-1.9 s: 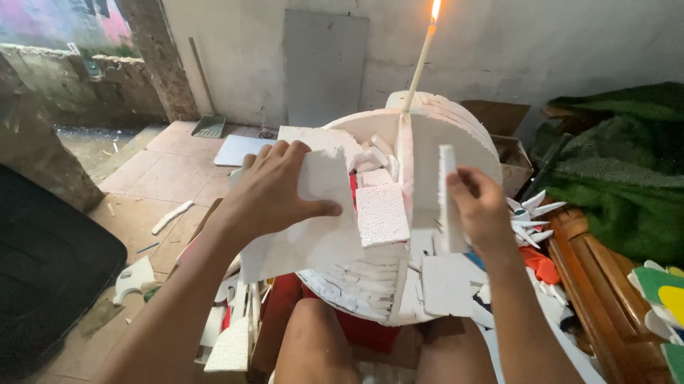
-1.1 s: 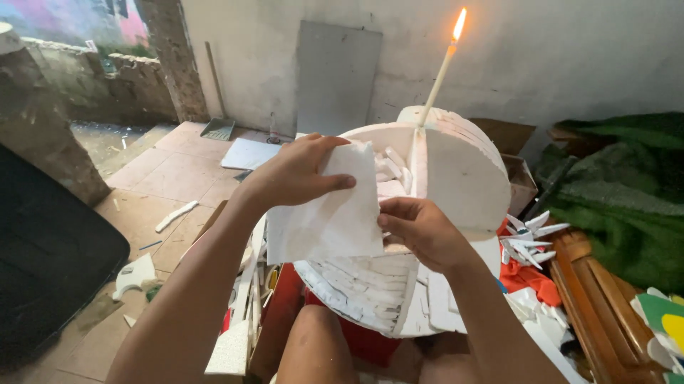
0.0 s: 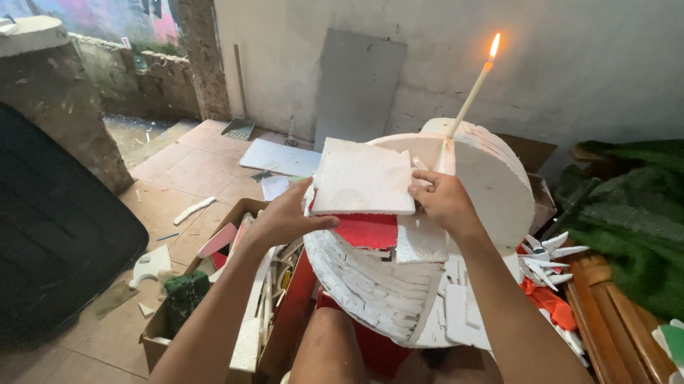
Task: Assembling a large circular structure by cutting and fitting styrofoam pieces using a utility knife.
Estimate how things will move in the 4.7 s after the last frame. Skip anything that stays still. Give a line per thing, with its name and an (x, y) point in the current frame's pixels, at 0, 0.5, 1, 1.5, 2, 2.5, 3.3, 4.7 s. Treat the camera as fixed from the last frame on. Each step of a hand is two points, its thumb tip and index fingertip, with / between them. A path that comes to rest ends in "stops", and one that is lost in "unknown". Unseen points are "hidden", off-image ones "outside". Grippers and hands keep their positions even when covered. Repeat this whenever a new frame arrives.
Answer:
white square styrofoam sheet: (364, 178) (358, 167) (356, 167) (357, 166) (355, 166) (350, 167) (340, 128) (360, 167)
left hand: (336, 224)/(308, 182) (331, 191)/(313, 166) (329, 188)/(312, 167) (335, 187)/(311, 160) (339, 199)/(309, 165) (335, 199)/(311, 168) (316, 160)/(306, 137) (353, 198)/(333, 163)
right hand: (413, 191)/(417, 175) (395, 182)/(402, 170) (370, 209)/(401, 169) (382, 198)/(402, 167) (380, 194)/(379, 168) (361, 195)/(362, 173) (375, 172)/(372, 159) (385, 203)/(389, 174)

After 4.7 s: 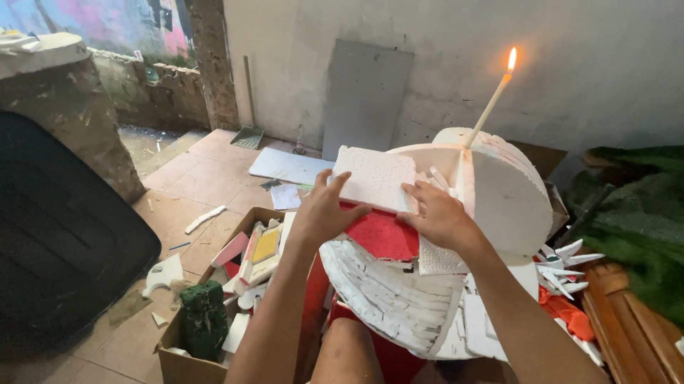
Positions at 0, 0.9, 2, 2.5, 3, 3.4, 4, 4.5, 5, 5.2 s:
white square styrofoam sheet: (374, 179) (374, 176) (378, 178) (370, 174) (442, 283) (420, 309) (394, 279) (395, 256) (424, 244) (428, 245)
blue utility knife: hidden (514, 297) (514, 297) (514, 297) (514, 297) (514, 297) (506, 282) (533, 265) (474, 212) (473, 208)
left hand: (369, 211)/(348, 176) (360, 203)/(345, 177) (315, 161)/(316, 156) (348, 179)/(332, 177) (477, 354)/(478, 356) (451, 286)/(434, 245) (401, 231)/(384, 215) (403, 208)/(395, 195) (438, 193)/(430, 186) (442, 195)/(433, 191)
right hand: (400, 216)/(403, 186) (436, 261)/(440, 222) unknown

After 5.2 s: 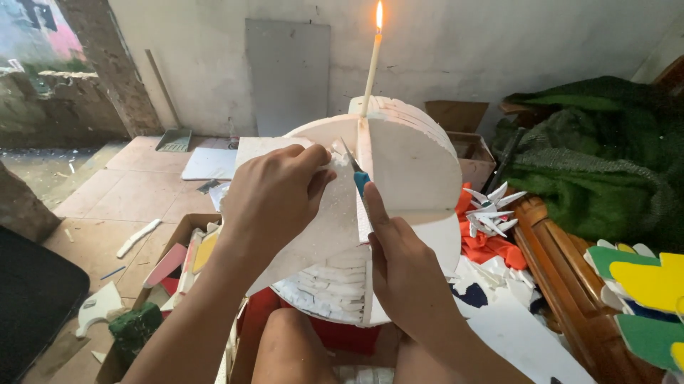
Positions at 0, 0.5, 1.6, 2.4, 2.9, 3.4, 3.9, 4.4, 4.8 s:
white square styrofoam sheet: (312, 227) (315, 226) (316, 227) (305, 228) (302, 230) (300, 231) (292, 220) (284, 240) (280, 257)
blue utility knife: (361, 180) (359, 182) (356, 208) (355, 252) (357, 267) (360, 279) (360, 299) (428, 238) (430, 239)
left hand: (325, 173)/(314, 170) (326, 173)/(315, 170) (323, 170)/(314, 165) (312, 170)/(305, 161) (317, 174)/(309, 166) (312, 175)/(307, 165) (297, 155)/(292, 143) (293, 178)/(286, 167) (294, 195)/(289, 186)
right hand: (373, 248)/(368, 186) (371, 250)/(366, 187) (364, 273)/(357, 211) (364, 314)/(355, 256) (368, 328)/(358, 271) (373, 338)/(362, 283) (373, 352)/(360, 304) (432, 255)/(432, 233) (438, 254)/(442, 240)

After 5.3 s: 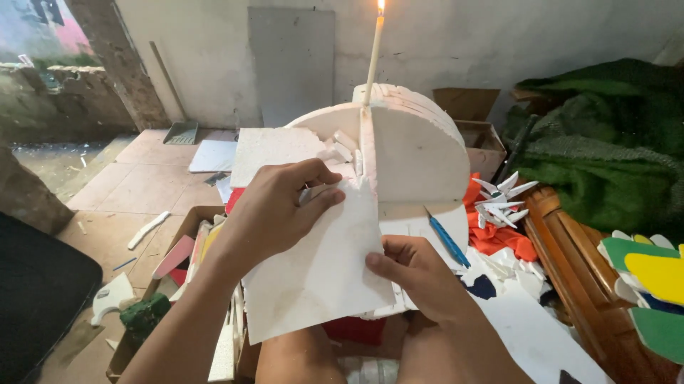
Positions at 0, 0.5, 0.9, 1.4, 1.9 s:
white square styrofoam sheet: (313, 261) (303, 265) (257, 239) (321, 266) (290, 198)
narrow styrofoam strip: hidden (378, 253) (424, 224) hidden hidden
left hand: (334, 197)/(330, 187) (335, 206)/(335, 194) (277, 185)/(276, 171) (351, 220)/(350, 204) (257, 233)/(238, 206)
right hand: (371, 263)/(355, 254) (380, 271)/(358, 272) (415, 229)/(442, 205) (365, 288)/(354, 282) (365, 235)/(356, 222)

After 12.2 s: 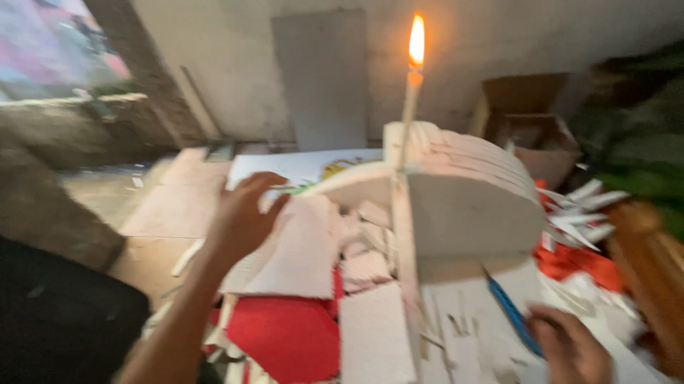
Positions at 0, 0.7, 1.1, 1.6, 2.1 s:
white square styrofoam sheet: (286, 247) (278, 252) (274, 250) stops
thin stick with burnt tip: hidden (460, 342) (452, 331) (459, 318) (478, 285)
left hand: (284, 202)/(283, 189) (312, 310)/(298, 249) (310, 307)/(298, 246) stops
right hand: (532, 329)/(526, 311) (515, 353)/(509, 335) (458, 343)/(471, 333) (469, 332)/(475, 337) (483, 281)/(473, 282)

